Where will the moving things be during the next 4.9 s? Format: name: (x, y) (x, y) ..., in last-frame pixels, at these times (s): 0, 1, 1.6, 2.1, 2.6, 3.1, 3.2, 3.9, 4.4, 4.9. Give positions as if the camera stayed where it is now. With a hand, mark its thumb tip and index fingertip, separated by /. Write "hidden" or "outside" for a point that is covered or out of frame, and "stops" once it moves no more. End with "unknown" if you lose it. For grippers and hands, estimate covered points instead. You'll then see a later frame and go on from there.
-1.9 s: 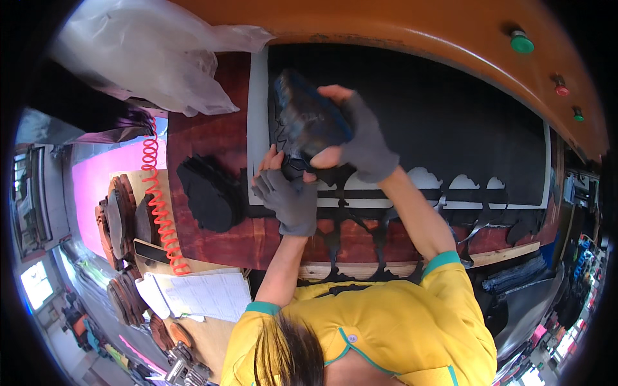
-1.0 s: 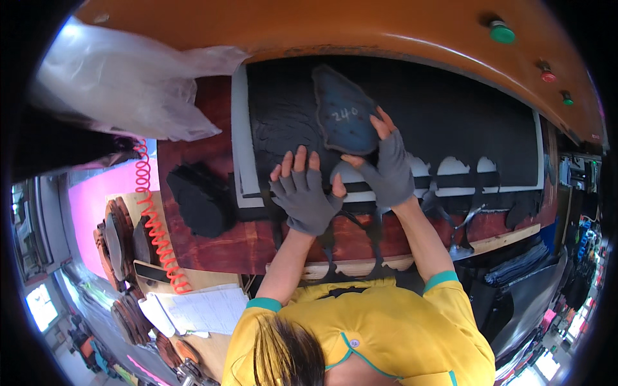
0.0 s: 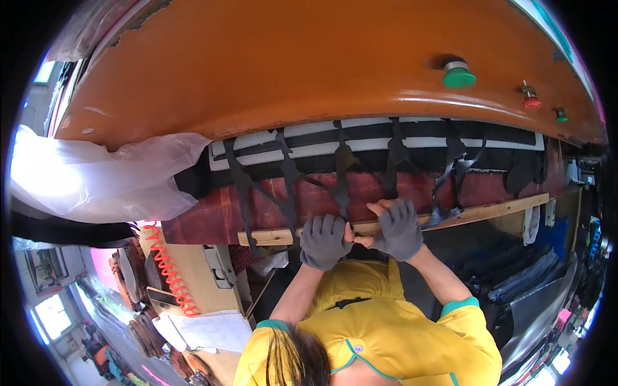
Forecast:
blue cutting die marked 240: (303, 139) (298, 164) (373, 186) (362, 188) (351, 132) hidden hidden hidden (347, 125) (353, 172)
red sliding board with wooden handle: (365, 195) (360, 296) (360, 296) (360, 296) (359, 260) (378, 197) (381, 190) (390, 192) (372, 235) (366, 285)
left hand: (347, 223)/(338, 222) (313, 194)/(273, 172) (330, 226)/(288, 208) (339, 245)/(338, 222) (330, 193)/(327, 168) (370, 223)/(361, 207) (367, 219)/(357, 209) (364, 228)/(354, 214) (366, 265)/(355, 252) (349, 215)/(322, 191)
right hand: (358, 236)/(372, 204) (311, 191)/(314, 140) (371, 219)/(389, 152) (362, 224)/(395, 195) (351, 164)/(386, 131) (392, 69)/(488, 43) (394, 129)/(468, 89) (398, 231)/(401, 223) (387, 235)/(397, 210) (350, 215)/(364, 147)

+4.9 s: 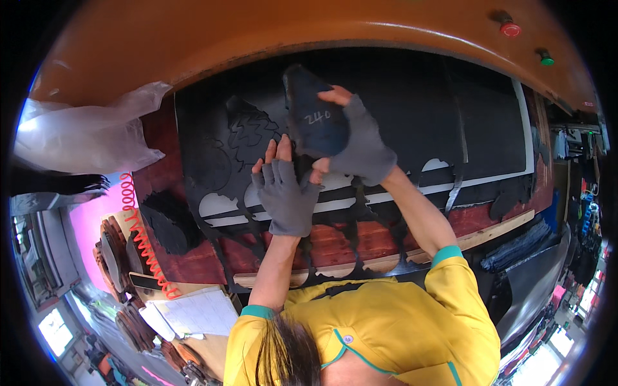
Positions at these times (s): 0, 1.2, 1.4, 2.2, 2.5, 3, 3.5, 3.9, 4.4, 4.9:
blue cutting die marked 240: (315, 114) (369, 80) (369, 63) (369, 63) (369, 63) (369, 63) (377, 119) (431, 131) (426, 140) (461, 127)
red sliding board with wooden handle: (343, 241) (364, 210) (370, 185) (377, 134) (373, 137) (371, 184) (376, 244) stops
left hand: (318, 165)/(287, 140) (307, 132)/(287, 114) (312, 98)/(279, 76) (354, 170)/(335, 147) (348, 165)/(332, 153) (338, 187)/(327, 177) (336, 175)/(321, 153) (335, 181)/(321, 161) (395, 110)/(394, 108) (397, 144)/(380, 106)
right hand: (318, 164)/(326, 91) (366, 116)/(396, 79) (372, 122)/(404, 92) (367, 170)/(373, 162) (367, 162)/(378, 161) (379, 204)/(385, 192) (376, 165)/(383, 99) (425, 168)/(438, 111) (441, 194)/(427, 122) (456, 171)/(465, 109)

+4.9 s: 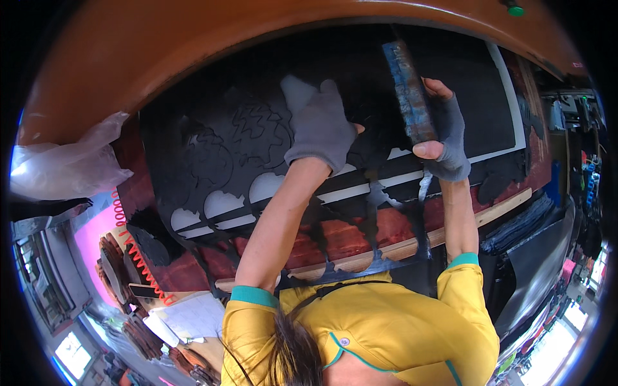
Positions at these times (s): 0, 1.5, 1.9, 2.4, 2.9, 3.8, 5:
blue cutting die marked 240: (409, 95) (355, 37) (355, 37) (355, 37) (355, 37) (375, 129) (406, 87)
red sliding board with wooden handle: (343, 237) (343, 237) (367, 123) (331, 129) (318, 148) (303, 249) (303, 249)
large black material sheet: (357, 77) (357, 77) (357, 77) (357, 77) (357, 77) (357, 77) (314, 110)
left hand: (355, 128)/(332, 91) (335, 94)/(322, 67) (331, 2)/outside (302, 162)/(282, 143) (310, 183)/(296, 163) (332, 231)/(332, 199) (386, 152)/(371, 126)
right hand: (415, 147)/(424, 77) (367, 87)/(394, 55) (342, 146)/(357, 146) (343, 137)/(360, 141) (356, 151)/(371, 158) (388, 170)/(372, 120) (408, 123)/(403, 69)

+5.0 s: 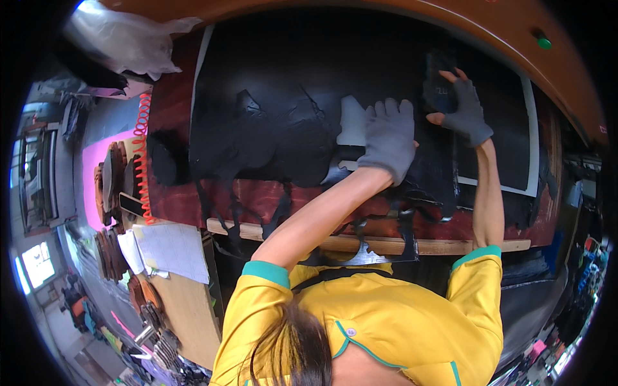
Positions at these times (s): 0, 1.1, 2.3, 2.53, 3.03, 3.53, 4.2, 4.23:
large black material sheet: (357, 77) (324, 82) stops
small bunch of black cut pieces: hidden hidden (213, 148) (262, 106) (265, 134) (323, 150) (314, 147) (315, 146)
left hand: (409, 134)/(402, 106) (267, 214)/(240, 197) (227, 197)/(224, 188) (245, 199)/(243, 185) (261, 182)/(272, 173) (297, 176)/(306, 167) (296, 175)/(309, 170) (297, 174)/(311, 169)
right hand: (435, 118)/(442, 72) (368, 247)/(372, 211) (247, 183)/(220, 169) (239, 85)/(250, 79) (275, 186)/(268, 158) (382, 51)/(389, 47) (328, 181)/(317, 158) (327, 179)/(321, 155)

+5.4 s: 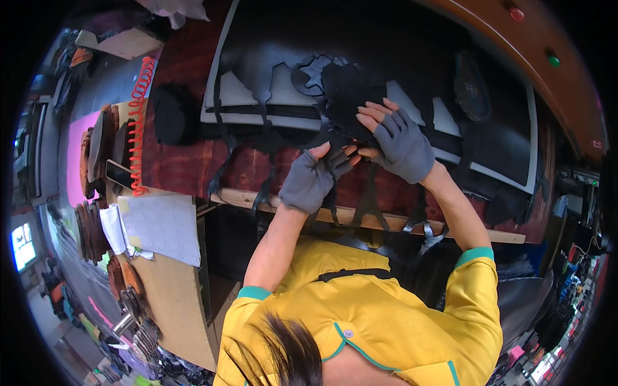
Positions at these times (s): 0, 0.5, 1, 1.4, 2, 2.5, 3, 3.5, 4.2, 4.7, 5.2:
thick stack of black cut pieces: (175, 114) (175, 114) (175, 114) (175, 114) (175, 114) (175, 114) (175, 114) (175, 114) (183, 109) (171, 115) (112, 156)
small bunch of black cut pieces: (348, 104) (345, 97) (352, 75) (340, 100) (333, 116) (361, 95) (348, 87) (227, 97) (207, 109) hidden hidden
left hand: (321, 146)/(340, 137) (313, 78)/(293, 62) (324, 85)/(312, 72) (319, 111)/(302, 103) (317, 117)/(335, 113) (330, 119)/(329, 97) (336, 108)/(323, 91) (225, 146)/(218, 135) (181, 119)/(194, 122) (201, 115)/(194, 134) (159, 167)/(129, 158)
right hand: (365, 149)/(360, 117) (378, 134)/(363, 115) (417, 68)/(423, 61) (456, 65)/(469, 52) (342, 147)/(339, 111) (399, 51)/(392, 41) (383, 39)/(374, 48) (225, 91)/(232, 74) (182, 100)/(203, 88) (177, 110)/(188, 92) (149, 139)/(147, 111)

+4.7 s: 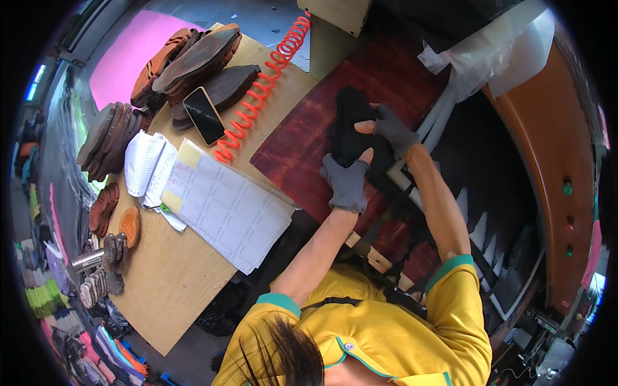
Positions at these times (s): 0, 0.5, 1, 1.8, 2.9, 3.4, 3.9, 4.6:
blue cutting die marked 240: hidden hidden hidden hidden hidden (524, 246) (521, 250) (473, 168)
large black material sheet: (488, 169) (488, 169) (488, 169) (488, 169) (488, 169) (488, 169) (495, 200) (508, 194)
thick stack of black cut pieces: (355, 130) (333, 147) (325, 160) (290, 263) (160, 309) stops
left hand: (371, 151)/(331, 150) (335, 186)/(286, 134) (315, 184)/(294, 144) (286, 269)/(275, 248) (149, 307)/(157, 308) (335, 187)/(333, 172) (416, 165)/(417, 151) (421, 176)/(432, 160)
right hand: (354, 126)/(359, 110) (375, 165)/(351, 110) (350, 117)/(341, 109) (291, 216)/(281, 199) (361, 268)/(365, 264) (506, 243)/(527, 248) (502, 258)/(525, 248) (467, 171)/(467, 147)

